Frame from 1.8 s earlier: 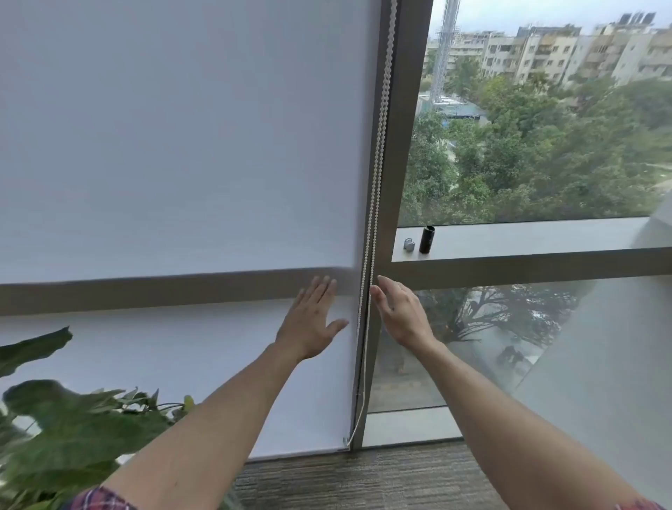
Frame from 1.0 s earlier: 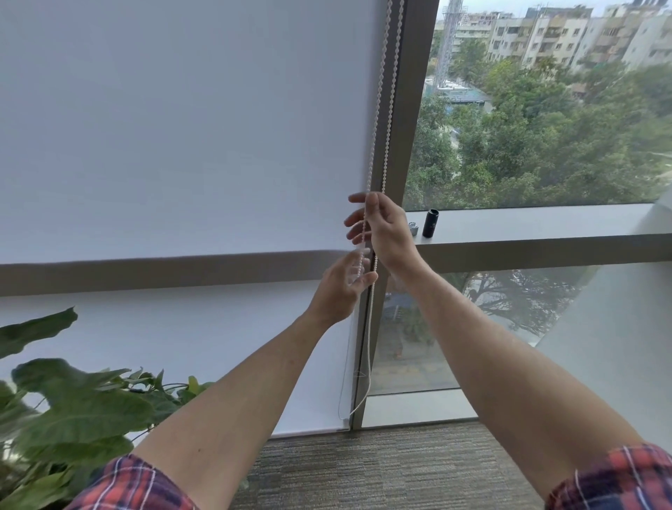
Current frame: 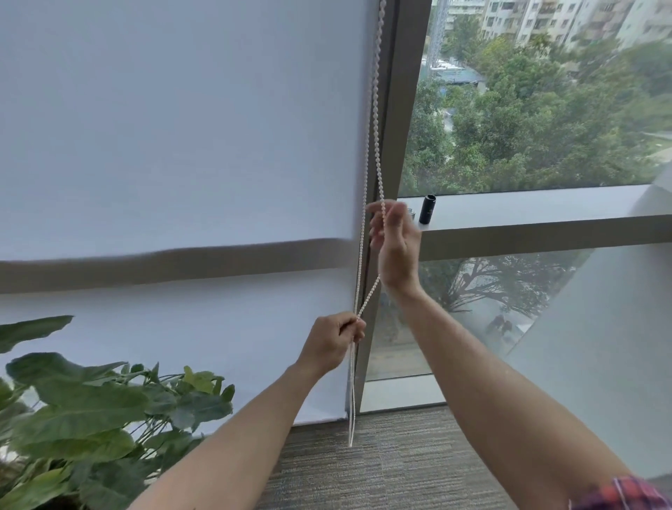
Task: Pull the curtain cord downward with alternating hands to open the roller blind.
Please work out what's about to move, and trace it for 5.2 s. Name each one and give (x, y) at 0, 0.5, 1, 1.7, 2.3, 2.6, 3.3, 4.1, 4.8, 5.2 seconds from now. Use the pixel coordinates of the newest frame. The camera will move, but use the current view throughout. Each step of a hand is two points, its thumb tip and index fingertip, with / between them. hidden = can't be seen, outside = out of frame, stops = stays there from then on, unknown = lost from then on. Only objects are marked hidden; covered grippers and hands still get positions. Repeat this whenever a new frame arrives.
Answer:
white beaded cord loop: (382, 226) (369, 212) (382, 215) (386, 235) (388, 234) (379, 243) (390, 252) (377, 247) (379, 220) (377, 261)
white roller blind: (181, 216) (181, 216) (179, 219) (184, 236) (166, 259) (153, 249) (159, 263) (159, 241) (119, 266) (145, 237)
left hand: (360, 323)/(361, 338) (352, 326)/(352, 341) (335, 284)/(336, 301) (384, 242)/(402, 251) (384, 240)/(403, 266) (372, 270)/(388, 295) (381, 342)/(392, 366) (371, 213)/(405, 223) (374, 232)/(390, 261) (368, 303)/(381, 329)
right hand: (396, 200)/(369, 208) (359, 182)/(346, 188) (381, 225)/(369, 242) (376, 298)/(370, 318) (357, 329)/(356, 345) (383, 320)/(365, 294) (387, 260)/(373, 287) (365, 313)/(358, 340) (399, 241)/(359, 248) (394, 183)/(366, 201)

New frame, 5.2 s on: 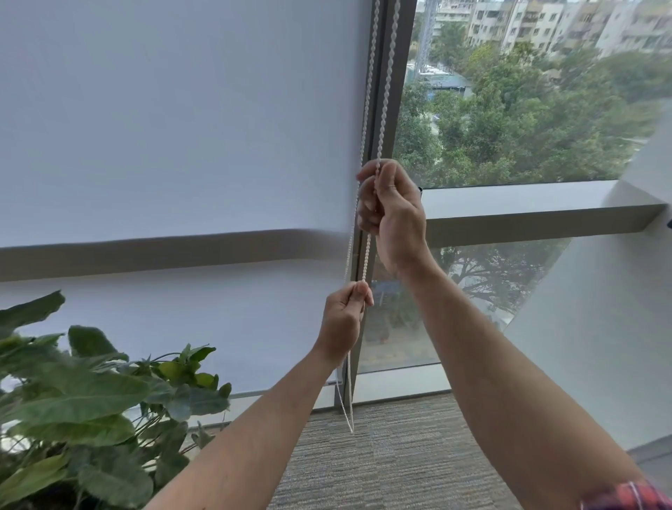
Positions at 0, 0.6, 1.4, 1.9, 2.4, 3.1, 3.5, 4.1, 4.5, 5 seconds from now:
white beaded cord loop: (369, 242) (373, 226) (367, 203) (366, 228) (382, 223) (377, 217) (372, 208) (379, 216) (385, 214) (381, 221)
white roller blind: (176, 200) (188, 191) (183, 189) (183, 187) (175, 179) (195, 174) (193, 171) (193, 169) (194, 169) (186, 158)
left hand: (361, 281)/(373, 303) (331, 259)/(352, 268) (364, 207)/(376, 231) (359, 265)/(371, 287) (363, 273)/(384, 290) (380, 168)/(397, 198) (370, 213)/(381, 239) (372, 282)/(380, 303) (348, 261)/(371, 274) (377, 166)/(401, 172)
right hand: (384, 167)/(360, 183) (371, 231)/(361, 257) (355, 295)/(343, 313) (384, 198)/(351, 203) (391, 189)/(375, 217) (366, 281)/(359, 304) (401, 251)/(370, 250) (382, 188)/(366, 209) (387, 202)/(372, 227) (371, 251)/(362, 272)

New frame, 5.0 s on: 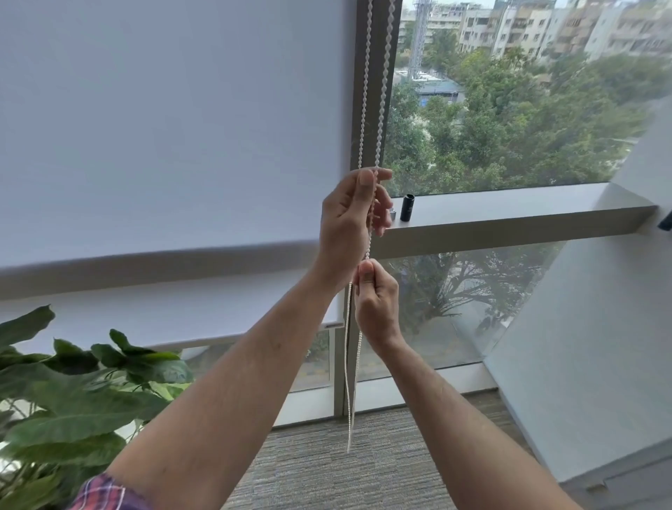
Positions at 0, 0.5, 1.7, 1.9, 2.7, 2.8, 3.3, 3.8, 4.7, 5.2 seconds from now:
white beaded cord loop: (371, 231) (355, 209) (368, 233) (366, 234) (365, 230) (367, 230) (373, 217) (362, 224) (366, 211) (374, 146)
white roller blind: (173, 174) (167, 161) (177, 152) (175, 141) (171, 130) (171, 128) (153, 118) (156, 89) (164, 62) outside
left hand: (365, 177)/(389, 183) (351, 182)/(369, 202) (330, 274)/(356, 265) (349, 211)/(375, 212) (361, 267)/(371, 284) (362, 273)/(369, 291) (363, 275)/(374, 297) (338, 187)/(366, 195) (360, 248)/(370, 272) (346, 227)/(372, 234)
right hand: (363, 262)/(354, 283) (371, 232)/(342, 235) (362, 257)/(352, 279) (358, 286)/(354, 310) (388, 231)/(352, 236) (384, 204)/(345, 211) (377, 173)/(361, 203) (355, 262)/(349, 288) (380, 152)/(350, 152) (386, 83)/(365, 122)

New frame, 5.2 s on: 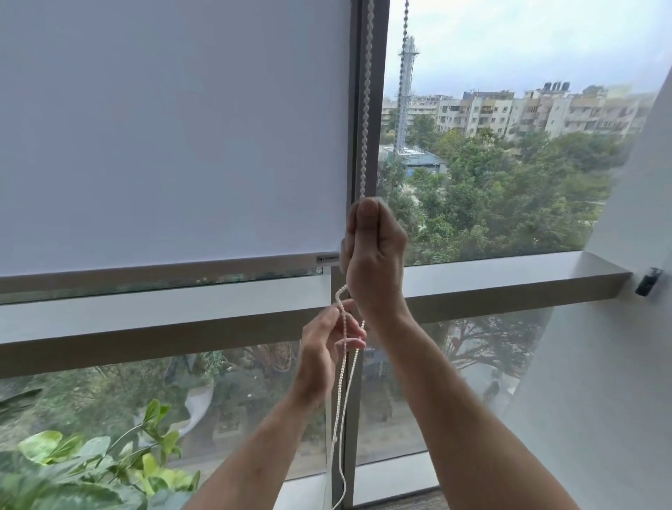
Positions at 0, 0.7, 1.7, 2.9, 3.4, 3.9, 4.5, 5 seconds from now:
white beaded cord loop: (359, 247) (363, 205) (359, 145) (352, 142) (355, 104) (345, 75) outside outside
white roller blind: (174, 139) (155, 80) outside outside outside outside outside outside
left hand: (339, 308)/(363, 314) (361, 192)/(384, 224) (331, 246)/(370, 263) (351, 207)/(364, 242) (358, 217)/(374, 261) (316, 10)/(361, 50) outside (344, 84)/(376, 107)
right hand: (367, 199)/(350, 229) (364, 286)/(349, 316) (360, 119)/(334, 155) (385, 136)/(357, 129) outside/(339, 18) (342, 111)/(322, 149) (402, 81)/(323, 91) outside

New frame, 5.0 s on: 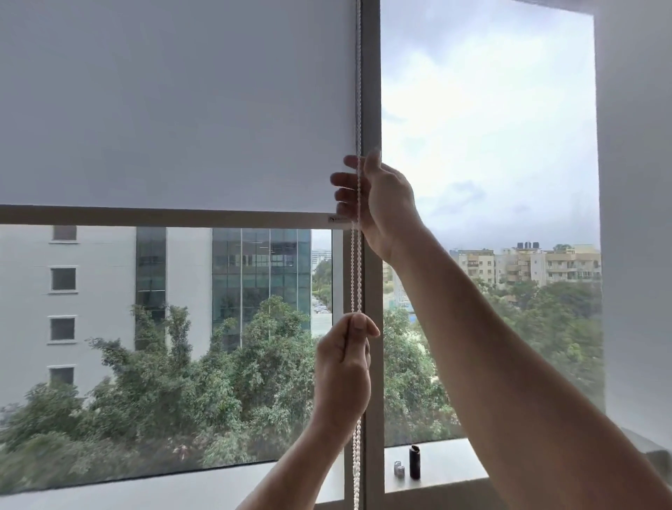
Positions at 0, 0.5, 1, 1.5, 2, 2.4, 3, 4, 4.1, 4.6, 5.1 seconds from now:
white beaded cord loop: (359, 263) (364, 230) (349, 218) (363, 182) (363, 184) (356, 163) (359, 162) (371, 141) (366, 123) (364, 131) (356, 139)
white roller blind: (177, 113) (173, 86) (164, 28) (162, 12) outside outside outside outside outside outside outside
left hand: (358, 318)/(381, 336) (329, 278)/(367, 301) (339, 126)/(361, 139) (359, 157)/(385, 163) (365, 230)/(392, 242) (350, 240)/(382, 254) (343, 73)/(371, 94) (372, 201)/(396, 206) (374, 213)/(396, 220) (321, 175)/(357, 203) (358, 52)/(381, 81)
right hand: (370, 156)/(342, 166) (366, 180)/(348, 183) (344, 277)/(330, 303) (394, 230)/(349, 234) (367, 84)/(338, 101) (363, 113)/(341, 117) (356, 200)/(342, 225) (375, 65)/(347, 79) (367, 90)/(350, 81) (364, 127)/(351, 132) (352, 166)/(341, 197)

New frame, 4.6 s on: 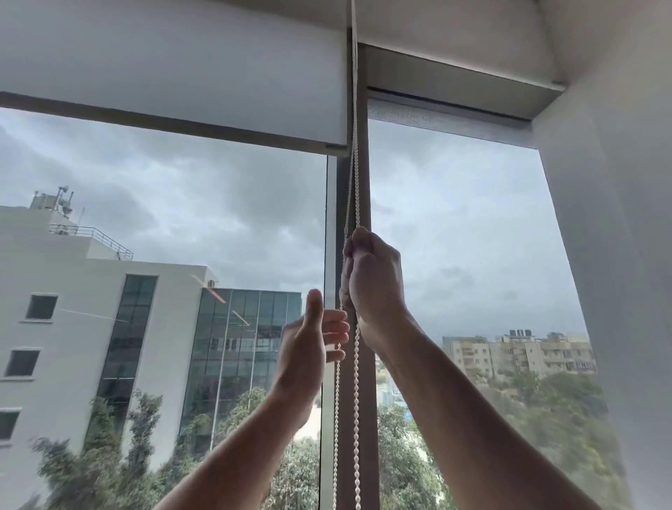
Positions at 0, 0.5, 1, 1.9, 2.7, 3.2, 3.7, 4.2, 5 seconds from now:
white beaded cord loop: (357, 258) (350, 263) (354, 236) (353, 230) (357, 199) (367, 216) (358, 184) (364, 200) (360, 191)
white roller blind: (173, 67) (184, 57) (173, 34) (170, 5) outside outside outside outside outside
left hand: (316, 294)/(350, 320) (351, 193)/(371, 217) (355, 227)/(379, 257) (312, 256)/(349, 294) (351, 171)/(378, 190) (362, 248)/(389, 262) (335, 243)/(371, 278) (355, 141)/(373, 172) (360, 212)/(390, 218)
right hand: (357, 253)/(346, 260) (346, 287)/(335, 317) (371, 250)/(339, 270) (356, 220)/(334, 221) (352, 262)/(341, 295) (372, 144)/(345, 167) (359, 176)/(334, 189) (367, 230)/(348, 253) (386, 173)/(339, 199)

